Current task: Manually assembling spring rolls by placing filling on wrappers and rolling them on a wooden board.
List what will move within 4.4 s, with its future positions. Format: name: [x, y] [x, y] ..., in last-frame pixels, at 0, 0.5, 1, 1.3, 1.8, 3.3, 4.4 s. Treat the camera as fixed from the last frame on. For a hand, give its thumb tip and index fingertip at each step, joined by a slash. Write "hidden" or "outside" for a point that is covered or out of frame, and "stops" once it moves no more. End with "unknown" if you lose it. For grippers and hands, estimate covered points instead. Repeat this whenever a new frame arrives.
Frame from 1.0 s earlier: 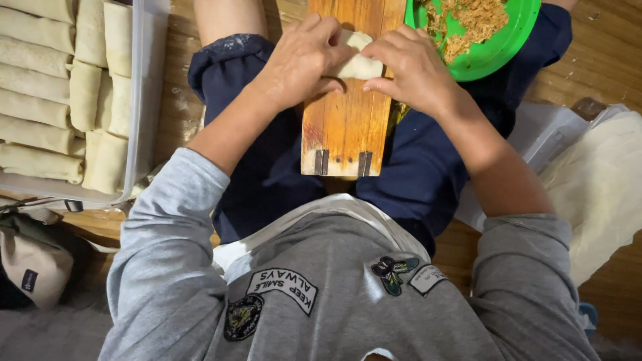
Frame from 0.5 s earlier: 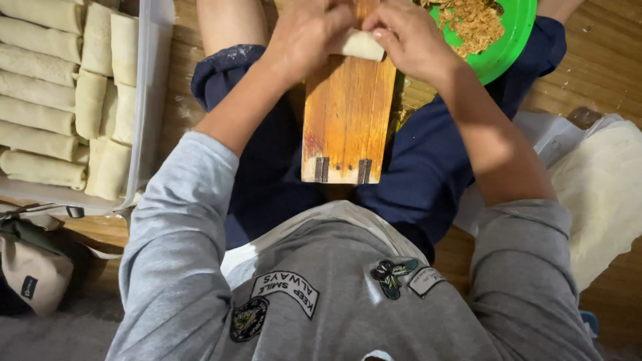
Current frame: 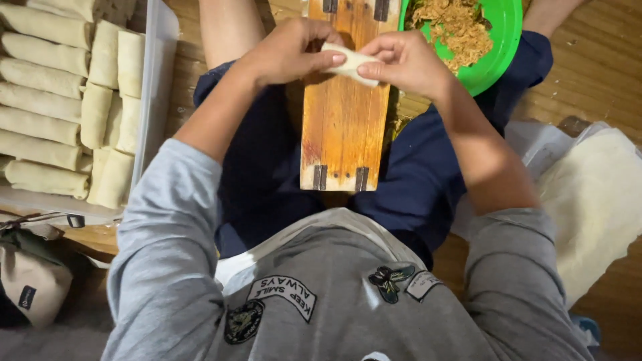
pale spring roll: [351, 64] [337, 99] [334, 93] [337, 132] [334, 120] [272, 143] outside
left hand: [336, 63]/[338, 53] [342, 117]/[337, 63] [327, 102]/[335, 79] [331, 114]/[321, 117] [317, 135]/[332, 96] [268, 138]/[258, 126] [1, 169]/outside
right hand: [363, 74]/[360, 59] [329, 131]/[347, 79] [341, 105]/[338, 86] [341, 133]/[342, 126] [336, 138]/[342, 112] [285, 161]/[283, 135] [296, 170]/[290, 159]

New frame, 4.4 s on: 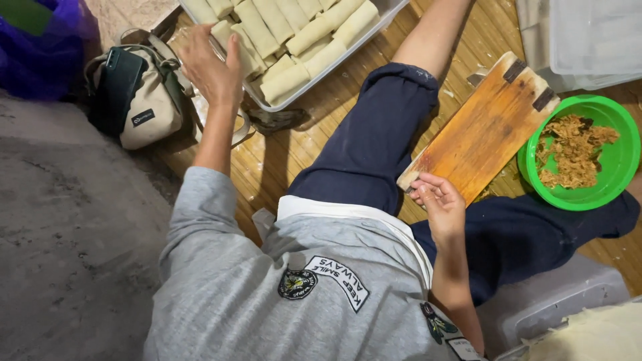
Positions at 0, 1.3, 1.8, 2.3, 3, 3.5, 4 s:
thin pale wrapper sheet: [600, 339] outside outside outside outside outside outside
left hand: [233, 36]/[211, 28] [526, 214]/[558, 212] [529, 209]/[562, 208] [531, 208]/[564, 206] [531, 209]/[560, 205] [525, 205]/[554, 201] [530, 200]/[562, 196]
right hand: [423, 189]/[422, 177] outside outside outside outside outside outside

